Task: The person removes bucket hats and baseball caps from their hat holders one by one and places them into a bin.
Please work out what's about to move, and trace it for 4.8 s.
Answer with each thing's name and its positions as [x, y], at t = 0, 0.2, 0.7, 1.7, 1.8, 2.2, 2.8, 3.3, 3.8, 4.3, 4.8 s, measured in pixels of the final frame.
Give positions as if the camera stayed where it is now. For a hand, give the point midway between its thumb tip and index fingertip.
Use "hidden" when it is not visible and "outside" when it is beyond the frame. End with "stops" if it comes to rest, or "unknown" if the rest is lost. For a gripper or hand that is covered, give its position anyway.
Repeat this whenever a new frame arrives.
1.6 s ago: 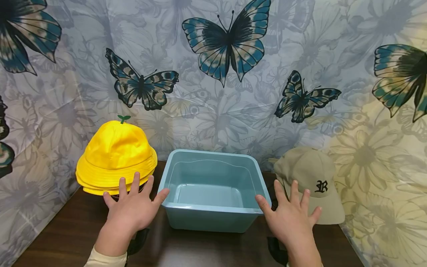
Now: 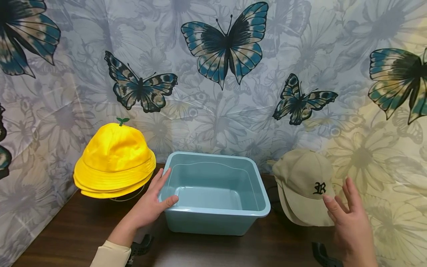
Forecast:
beige baseball cap with black R logo: [308, 185] [308, 185] [308, 185] [308, 185] [308, 185] [308, 186] [309, 185] [311, 183] [313, 175] [312, 168] [309, 154]
right hand: [346, 188] [346, 192] [354, 201] [339, 215] [338, 216] [338, 216] [344, 218] [348, 216] [351, 208] [348, 197] [344, 183]

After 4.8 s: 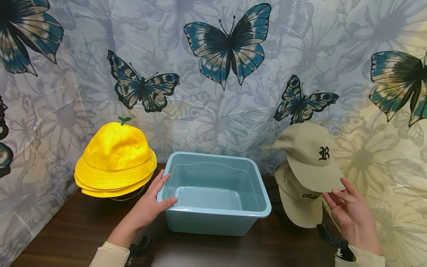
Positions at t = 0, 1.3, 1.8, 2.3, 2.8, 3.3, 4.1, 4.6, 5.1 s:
beige baseball cap with black R logo: [311, 155] [272, 148] [243, 154] [220, 168] [207, 178] [204, 182] [208, 187] [209, 189] [211, 191]
right hand: [345, 184] [317, 163] [291, 160] [263, 164] [247, 168] [240, 170] [241, 174] [243, 175] [249, 171]

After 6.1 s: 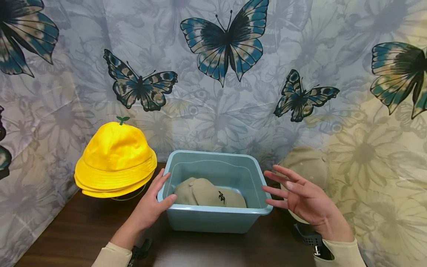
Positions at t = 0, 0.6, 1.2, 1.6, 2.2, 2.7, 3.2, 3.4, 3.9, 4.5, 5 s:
beige baseball cap with COLORADO lettering: [308, 170] [308, 170] [308, 170] [308, 170] [308, 170] [308, 170] [308, 170] [284, 171] [282, 169] [288, 169] [292, 164]
right hand: [286, 175] [309, 201] [337, 215] [360, 226] [352, 219] [342, 211] [333, 213] [328, 212] [332, 214] [343, 214] [347, 206]

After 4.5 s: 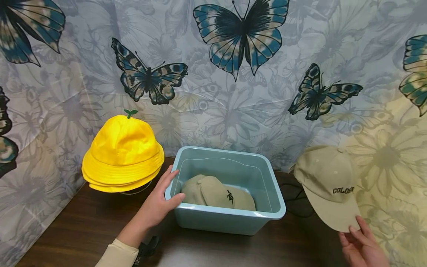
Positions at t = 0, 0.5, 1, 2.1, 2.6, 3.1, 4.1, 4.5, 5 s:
beige baseball cap with COLORADO lettering: [328, 185] [333, 179] [335, 174] [340, 152] [326, 144] [311, 143] [224, 159] [216, 166] [213, 173]
right hand: [361, 222] [366, 214] [374, 203] [390, 178] [381, 164] [367, 160] [269, 158] [259, 162] [253, 166]

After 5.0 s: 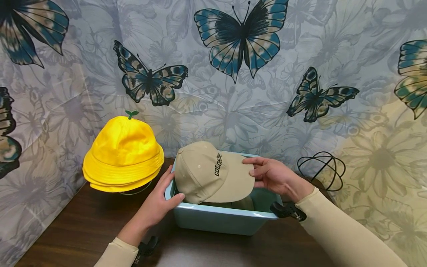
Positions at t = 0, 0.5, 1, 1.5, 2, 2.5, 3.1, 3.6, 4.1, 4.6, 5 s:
beige baseball cap with COLORADO lettering: [212, 174] [214, 178] [216, 180] [215, 189] stops
right hand: [252, 167] [254, 170] [260, 171] [271, 169] [282, 168] [296, 174] [292, 184] [279, 186] [273, 186] [273, 189] [273, 190]

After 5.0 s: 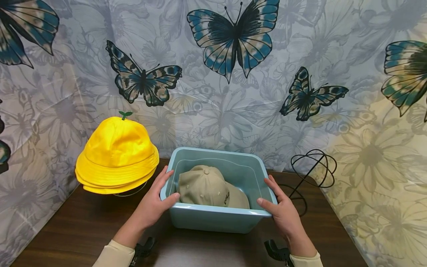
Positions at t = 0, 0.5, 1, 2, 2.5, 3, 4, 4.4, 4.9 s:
left hand: [181, 182] [181, 182] [181, 182] [176, 180] [133, 163] [103, 126] [119, 125] stops

